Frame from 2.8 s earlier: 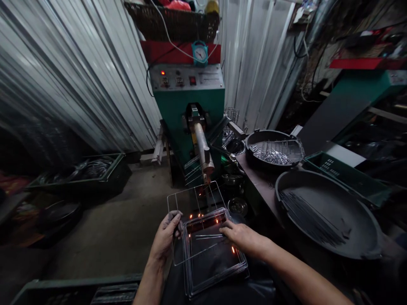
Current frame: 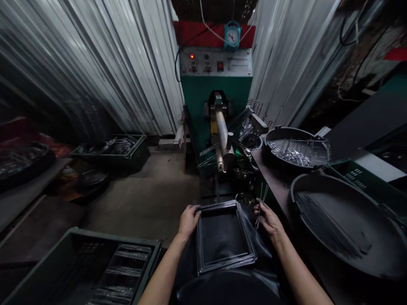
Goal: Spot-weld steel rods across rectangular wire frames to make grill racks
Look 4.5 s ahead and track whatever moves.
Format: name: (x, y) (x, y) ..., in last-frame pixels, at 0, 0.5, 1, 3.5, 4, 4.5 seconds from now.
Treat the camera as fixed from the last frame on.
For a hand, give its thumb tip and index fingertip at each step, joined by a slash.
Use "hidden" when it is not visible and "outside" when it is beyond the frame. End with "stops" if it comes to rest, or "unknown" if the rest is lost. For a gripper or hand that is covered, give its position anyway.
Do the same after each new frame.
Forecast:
rectangular wire frame: hidden hidden hidden (245, 199) (255, 188) (230, 168)
small bunch of steel rods: (261, 206) (255, 215) (256, 215) (224, 228) (248, 221) (270, 214)
left hand: (199, 211)/(201, 207) (199, 213)/(202, 212) (198, 212)/(198, 212) (229, 192)/(228, 196) unknown
right hand: (259, 203)/(257, 201) (257, 221)/(256, 215) (258, 218)/(256, 213) (231, 231)/(222, 214) (264, 210)/(260, 203) (270, 204)/(264, 202)

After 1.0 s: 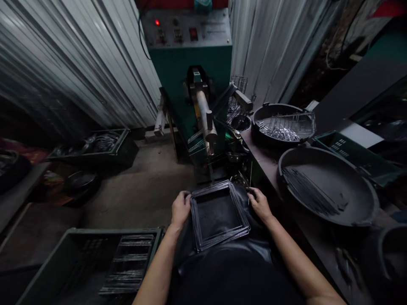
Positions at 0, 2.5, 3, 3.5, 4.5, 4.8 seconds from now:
rectangular wire frame: hidden (233, 177) (242, 164) (218, 149) (215, 143) (218, 173)
small bunch of steel rods: (247, 190) (215, 204) (239, 195) (259, 188) (242, 173) (214, 199)
left hand: (191, 195)/(192, 195) (218, 172)/(217, 175) unknown
right hand: (249, 193)/(246, 188) (222, 207)/(213, 193) (251, 183)/(247, 178) (258, 178)/(253, 177) (240, 178)/(237, 168) (224, 206)/(215, 185)

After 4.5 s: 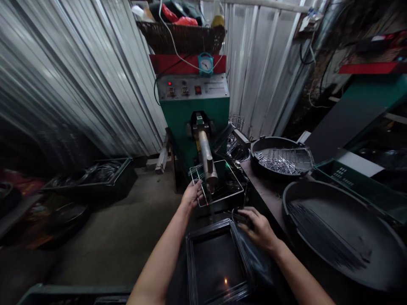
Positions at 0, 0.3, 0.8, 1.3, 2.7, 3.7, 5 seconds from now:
rectangular wire frame: (215, 181) (218, 217) (218, 227) (218, 227) (218, 225) (207, 184) (204, 194)
small bunch of steel rods: (244, 219) (214, 253) (215, 267) (216, 267) (223, 255) (216, 197) (255, 212)
left hand: (203, 179)/(200, 183) (198, 216)/(197, 219) (199, 227)/(198, 230) (199, 227)/(198, 231) (201, 224)/(199, 228) (195, 182)/(192, 186) (191, 194)/(190, 194)
right hand: (242, 224)/(238, 212) (226, 263)/(214, 234) (225, 271)/(214, 246) (227, 273)/(214, 245) (234, 261)/(230, 250) (221, 199)/(222, 200) (251, 213)/(252, 214)

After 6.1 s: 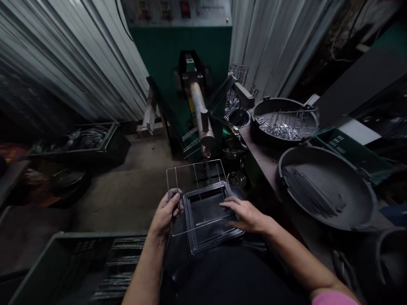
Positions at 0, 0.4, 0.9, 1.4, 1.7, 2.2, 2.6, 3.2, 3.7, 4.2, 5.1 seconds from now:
rectangular wire frame: (198, 195) (199, 197) (198, 194) (197, 193) (197, 193) (198, 177) (195, 156) (190, 149) (188, 147) hidden hidden
stack of rectangular wire frames: (211, 217) (211, 217) (211, 217) (211, 217) (211, 217) (211, 217) (211, 217) (211, 217) (211, 217) (211, 217) (217, 223)
small bunch of steel rods: (216, 219) (213, 221) (212, 217) (213, 213) (214, 211) (242, 165) (220, 150) hidden hidden (224, 155) (222, 176)
left hand: (180, 195)/(181, 194) (180, 195)/(182, 195) (178, 193)/(180, 192) (178, 192)/(180, 191) (179, 190)/(181, 189) (179, 177)/(180, 177) (177, 153)/(178, 154) (174, 144)/(174, 145) (172, 145)/(171, 146) (183, 165)/(181, 165) (197, 206)/(199, 198)
right hand: (231, 222)/(222, 203) (228, 222)/(215, 206) (227, 218)/(215, 206) (227, 216)/(215, 205) (227, 213)/(216, 203) (231, 173)/(230, 167) (211, 151)/(213, 153) (203, 145)/(206, 146) (203, 143)/(206, 146) (223, 159)/(223, 157) (227, 183)/(224, 185)

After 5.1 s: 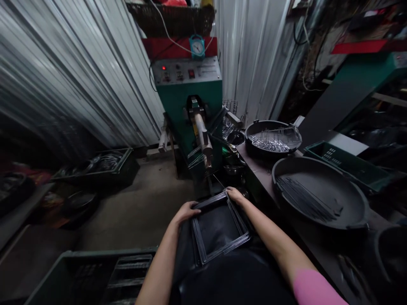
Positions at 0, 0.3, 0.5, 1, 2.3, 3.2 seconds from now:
rectangular wire frame: hidden hidden hidden hidden (216, 221) (232, 198)
left hand: (200, 211)/(201, 205) (200, 211)/(201, 208) (202, 215)/(202, 208) (198, 215)/(202, 208) (197, 198)/(198, 202) (215, 197)/(211, 193)
right hand: (226, 190)/(223, 192) (227, 194)/(223, 194) (230, 194)/(225, 194) (230, 196)/(227, 196) (227, 228)/(222, 214) (219, 233)/(212, 218)

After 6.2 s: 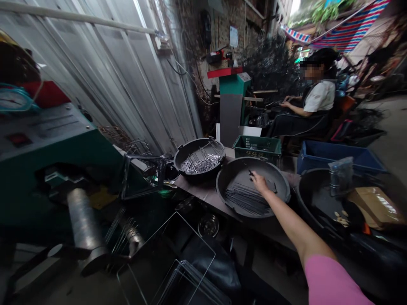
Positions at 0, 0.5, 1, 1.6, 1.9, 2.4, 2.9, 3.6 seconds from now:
rectangular wire frame: hidden hidden hidden (174, 255) (165, 264) (158, 293) (156, 297) (148, 289)
bunch of steel rods: (253, 175) (264, 172) (225, 215) (216, 215) (215, 221) outside outside outside
right hand: (251, 178)/(249, 175) (255, 174)/(254, 174) (222, 213)/(220, 211) (212, 230)/(212, 226) (216, 231)/(216, 225) outside outside outside

